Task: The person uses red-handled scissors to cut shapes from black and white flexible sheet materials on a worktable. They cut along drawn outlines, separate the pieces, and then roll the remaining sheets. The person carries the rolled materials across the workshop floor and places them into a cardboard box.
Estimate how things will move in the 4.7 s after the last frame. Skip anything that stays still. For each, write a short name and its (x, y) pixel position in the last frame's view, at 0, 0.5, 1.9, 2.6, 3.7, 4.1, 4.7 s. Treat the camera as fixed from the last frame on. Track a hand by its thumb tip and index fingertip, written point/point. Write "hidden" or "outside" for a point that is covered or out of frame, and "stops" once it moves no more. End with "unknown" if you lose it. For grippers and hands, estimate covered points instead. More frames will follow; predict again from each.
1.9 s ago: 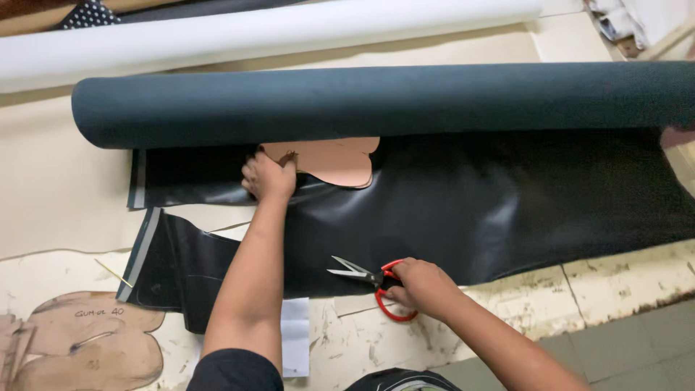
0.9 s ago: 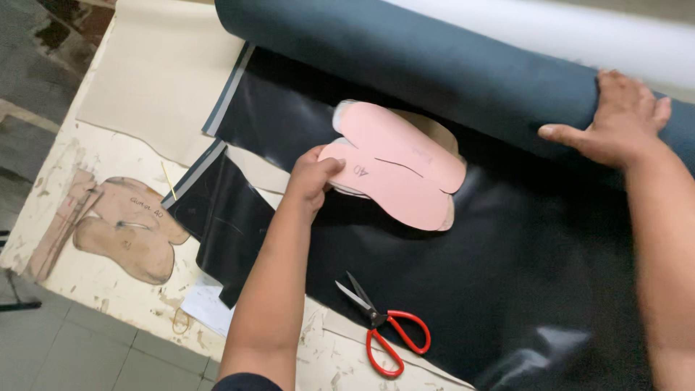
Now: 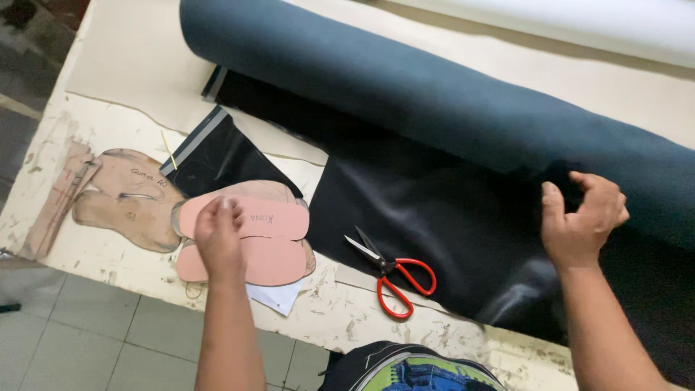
dark teal-backed roll of black sheet: (478, 122) (438, 165) (493, 209) (520, 295) outside outside outside
left hand: (223, 198)/(225, 194) (276, 130)/(308, 117) (276, 129)/(295, 120) (282, 187)/(288, 166) outside outside outside
right hand: (547, 190)/(575, 180) (541, 261)/(583, 246) (574, 236)/(634, 218) outside/(679, 379) outside outside outside

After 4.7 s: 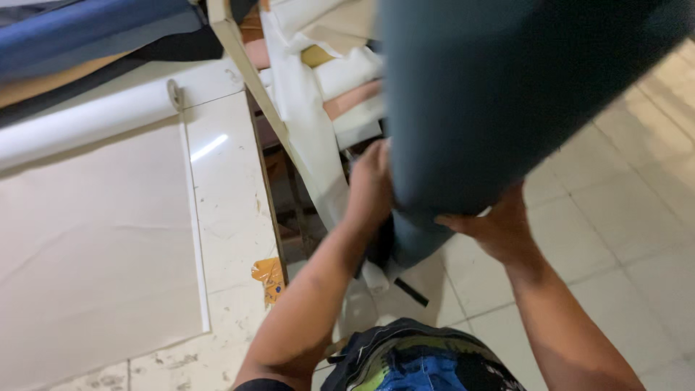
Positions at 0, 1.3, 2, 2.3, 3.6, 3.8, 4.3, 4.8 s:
red-handled scissors: outside outside outside outside outside outside (181, 390) (179, 385)
dark teal-backed roll of black sheet: (478, 130) (379, 151) (314, 226) stops
large cream sheet: (98, 255) (98, 255) (98, 255) (98, 255) (29, 266) (45, 262) (52, 265) (45, 266)
left hand: (389, 140)/(399, 140) (303, 315)/(279, 305) outside outside (17, 364)/(74, 353) (97, 345)/(135, 340) (170, 351)/(184, 354) (164, 352)/(179, 357)
right hand: (437, 222)/(494, 141) (377, 110)/(389, 106) (197, 356)/(194, 342) (149, 362)/(155, 355) outside outside outside outside

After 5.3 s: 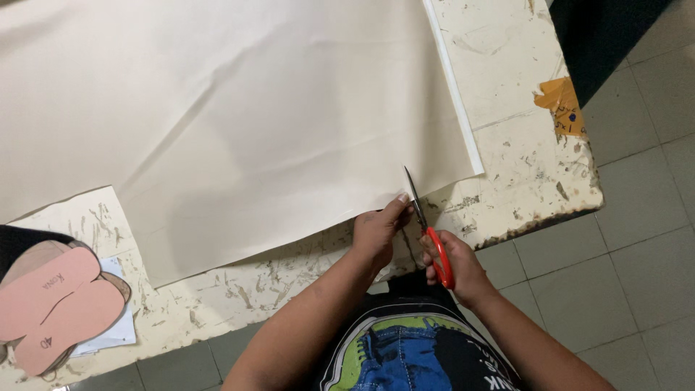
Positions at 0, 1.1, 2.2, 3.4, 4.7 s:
red-handled scissors: (427, 229) (417, 196) (407, 145) (411, 103) (405, 107)
cream cut piece with white backing: hidden hidden (268, 187) (277, 205) (271, 202)
large cream sheet: (217, 109) (209, 101) (172, 87) (250, 88) (249, 90)
left hand: (403, 196)/(409, 204) (400, 200)/(406, 207) (397, 204)/(400, 211) (419, 220)/(411, 240) (373, 157)/(374, 154)
right hand: (428, 239)/(421, 245) (420, 205)/(418, 214) (417, 142)/(407, 161) (416, 113)/(434, 110) (408, 116)/(432, 114)

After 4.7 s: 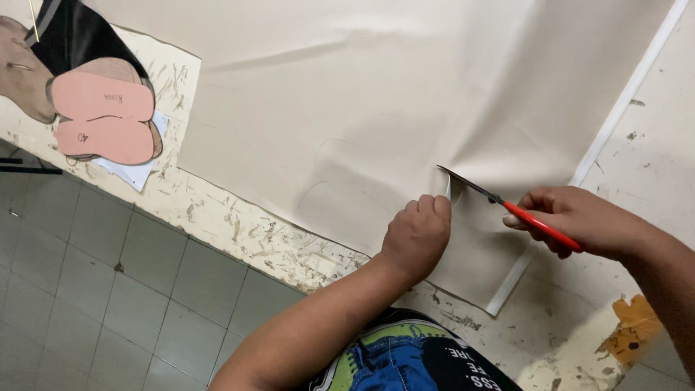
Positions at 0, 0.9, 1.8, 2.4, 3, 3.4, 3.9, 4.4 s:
red-handled scissors: (503, 203) (494, 193) (489, 184) (447, 161) (451, 159) (426, 150) (392, 141) (367, 144)
cream cut piece with white backing: (320, 174) (317, 170) (312, 169) (298, 165) (294, 166) (280, 168) (259, 176) (270, 175)
large cream sheet: (380, 65) (384, 63) (377, 66) (375, 59) (368, 51) (364, 52) (330, 56) (285, 51)
left hand: (433, 217)/(436, 217) (439, 210)/(444, 212) (441, 212)/(437, 217) (427, 217)/(427, 212) (415, 228)/(407, 234) (394, 248)/(397, 238) (330, 279)/(333, 267) (283, 291)/(289, 284)
right hand: (498, 215)/(521, 227) (490, 209)/(520, 216) (485, 200)/(504, 205) (452, 169)/(468, 178) (445, 175)/(474, 178) (426, 161)/(445, 166) (389, 153)/(411, 159) (357, 159)/(388, 165)

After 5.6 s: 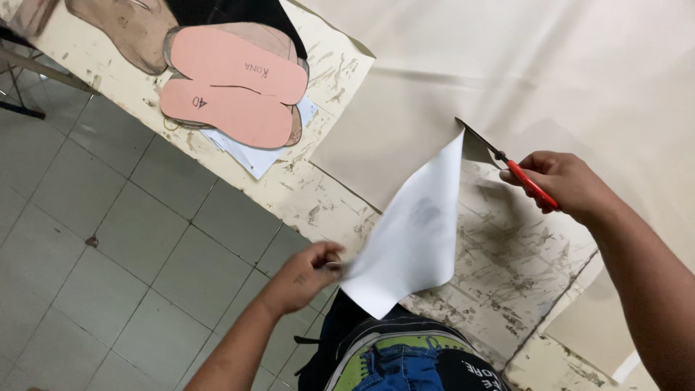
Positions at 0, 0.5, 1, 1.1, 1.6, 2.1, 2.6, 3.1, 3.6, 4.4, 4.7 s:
red-handled scissors: (506, 162) (508, 160) (493, 152) (492, 150) (463, 128) (428, 104) (408, 105) (414, 105) (425, 122) (426, 162) (343, 99)
black cut piece with grey edge stripe: (233, 12) (233, 12) (233, 12) (233, 12) (233, 12) (233, 12) (233, 12) (233, 12) (233, 12) (233, 12) outside
cream cut piece with white backing: (407, 206) (394, 188) (391, 178) (387, 180) (399, 164) (391, 168) (369, 203) (69, 228) outside (287, 111) (274, 124)
left hand: (341, 274)/(343, 253) (471, 168)/(451, 170) (461, 175)/(447, 184) (457, 176)/(442, 187) (449, 183)/(436, 195) (431, 196)/(421, 205) (363, 218)/(346, 233) outside/(17, 210) outside (247, 133)/(263, 123) (217, 20)/outside
right hand: (503, 173)/(513, 182) (512, 166)/(517, 180) (501, 156)/(500, 168) (498, 154)/(502, 167) (470, 127)/(472, 144) (439, 109)/(440, 117) (407, 119)/(424, 129) (403, 124)/(431, 125) (410, 136)/(431, 146) (403, 169)/(425, 182) (319, 102)/(352, 112)

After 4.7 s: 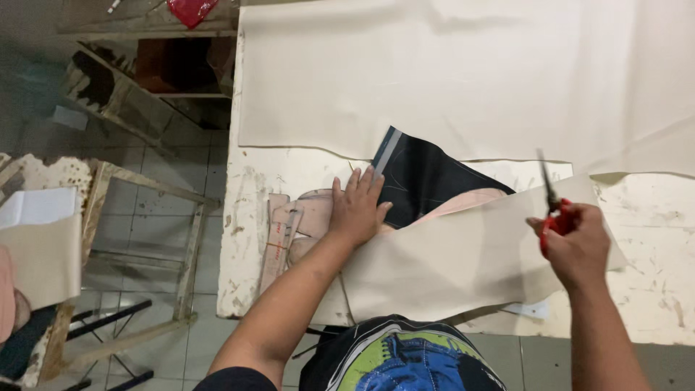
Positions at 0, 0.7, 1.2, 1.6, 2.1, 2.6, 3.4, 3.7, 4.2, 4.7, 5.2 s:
red-handled scissors: (555, 209) (399, 228) (490, 214) (501, 216) (489, 200) (492, 198) (491, 164) (491, 159) (495, 161) (512, 112) (522, 106)
black cut piece with grey edge stripe: (424, 177) (380, 199) (394, 173) stops
large cream sheet: (467, 76) (467, 76) (467, 76) (452, 90) (449, 101) (446, 97) (442, 84) (442, 81) (434, 81) (429, 78) (421, 78)
left hand: (387, 207)/(379, 177) (336, 221)/(341, 208) (387, 175)/(394, 177) (444, 142)/(454, 154) (473, 167)/(474, 172) (474, 167)/(477, 173) (475, 168)/(477, 173) (473, 165)/(475, 167) (470, 165)/(473, 168) (473, 165)/(475, 167) (474, 166)/(478, 170)
right hand: (533, 222)/(569, 214) (411, 237)/(411, 216) (485, 218)/(479, 227) (508, 215)/(487, 233) (490, 201)/(482, 214) (490, 201)/(483, 214) (491, 165)/(485, 177) (489, 159)/(484, 172) (494, 160)/(488, 177) (517, 107)/(514, 137) (529, 113)/(540, 115)

